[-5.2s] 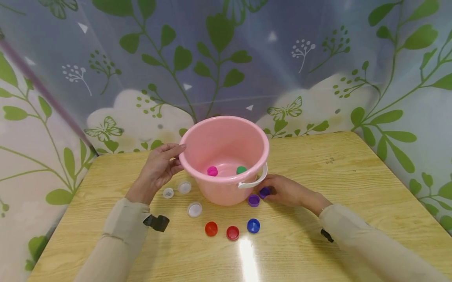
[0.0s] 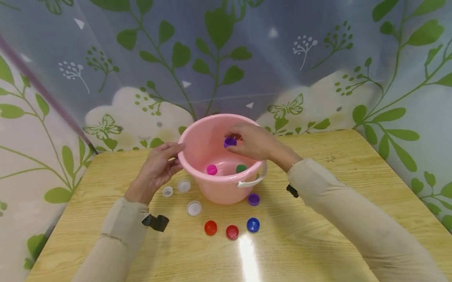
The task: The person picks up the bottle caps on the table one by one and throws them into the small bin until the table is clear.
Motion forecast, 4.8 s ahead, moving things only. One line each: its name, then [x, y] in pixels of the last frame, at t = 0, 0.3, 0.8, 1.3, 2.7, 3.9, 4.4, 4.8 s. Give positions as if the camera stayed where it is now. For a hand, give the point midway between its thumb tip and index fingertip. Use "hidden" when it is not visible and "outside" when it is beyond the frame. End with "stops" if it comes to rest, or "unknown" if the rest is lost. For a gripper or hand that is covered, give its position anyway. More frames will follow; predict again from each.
purple bottle cap: [230, 143] [230, 143] [205, 168] stops
right hand: [225, 145] [225, 144] [227, 140] [234, 125] [253, 186] [249, 199] [249, 200] [252, 198]

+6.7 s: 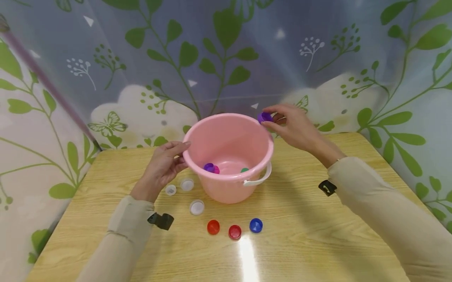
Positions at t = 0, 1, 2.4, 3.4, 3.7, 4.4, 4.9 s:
purple bottle cap: [264, 118] [234, 127] hidden [233, 171] stops
right hand: [261, 121] [231, 130] [233, 132] [247, 133] [254, 151] [255, 194] [250, 223]

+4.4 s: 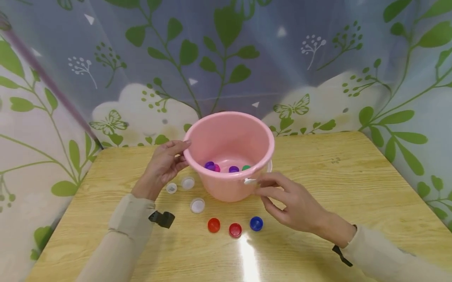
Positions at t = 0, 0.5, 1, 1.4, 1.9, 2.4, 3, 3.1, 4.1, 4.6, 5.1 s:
blue bottle cap: [256, 224] [256, 224] [257, 229] [257, 230] [257, 231] [261, 221] [266, 192] [266, 184] [240, 131] [234, 132] [227, 168]
right hand: [256, 193] [250, 222] [251, 227] [251, 228] [251, 228] [256, 221] [260, 194] [259, 185] [236, 134] [230, 134] [231, 134]

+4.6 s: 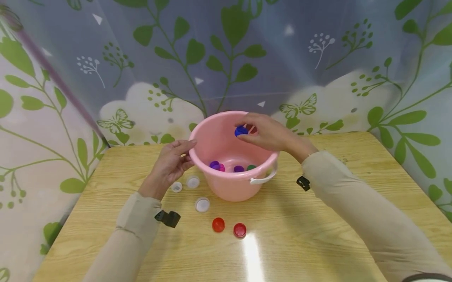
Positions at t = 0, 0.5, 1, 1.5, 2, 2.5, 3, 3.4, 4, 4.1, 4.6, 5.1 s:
blue bottle cap: [241, 132] [233, 169] stops
left hand: [197, 141] [197, 141] [197, 142] [197, 142] [196, 142] [198, 141] [198, 141] [198, 142] [191, 147] [189, 152] [184, 177] [187, 183]
right hand: [236, 133] [237, 133] [254, 119] [267, 122] [266, 130] stops

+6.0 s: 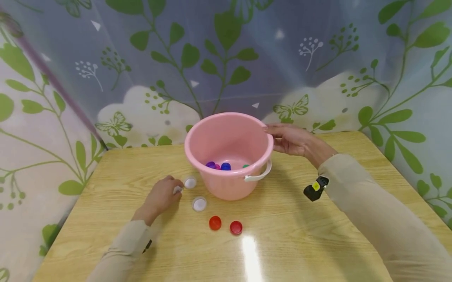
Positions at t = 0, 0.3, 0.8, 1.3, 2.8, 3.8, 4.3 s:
small white bottle cap: [177, 190] [173, 187] [159, 154] [179, 138] [236, 159] hidden hidden
left hand: [184, 187] [181, 184] [168, 151] [189, 136] [243, 159] [240, 158] [239, 159]

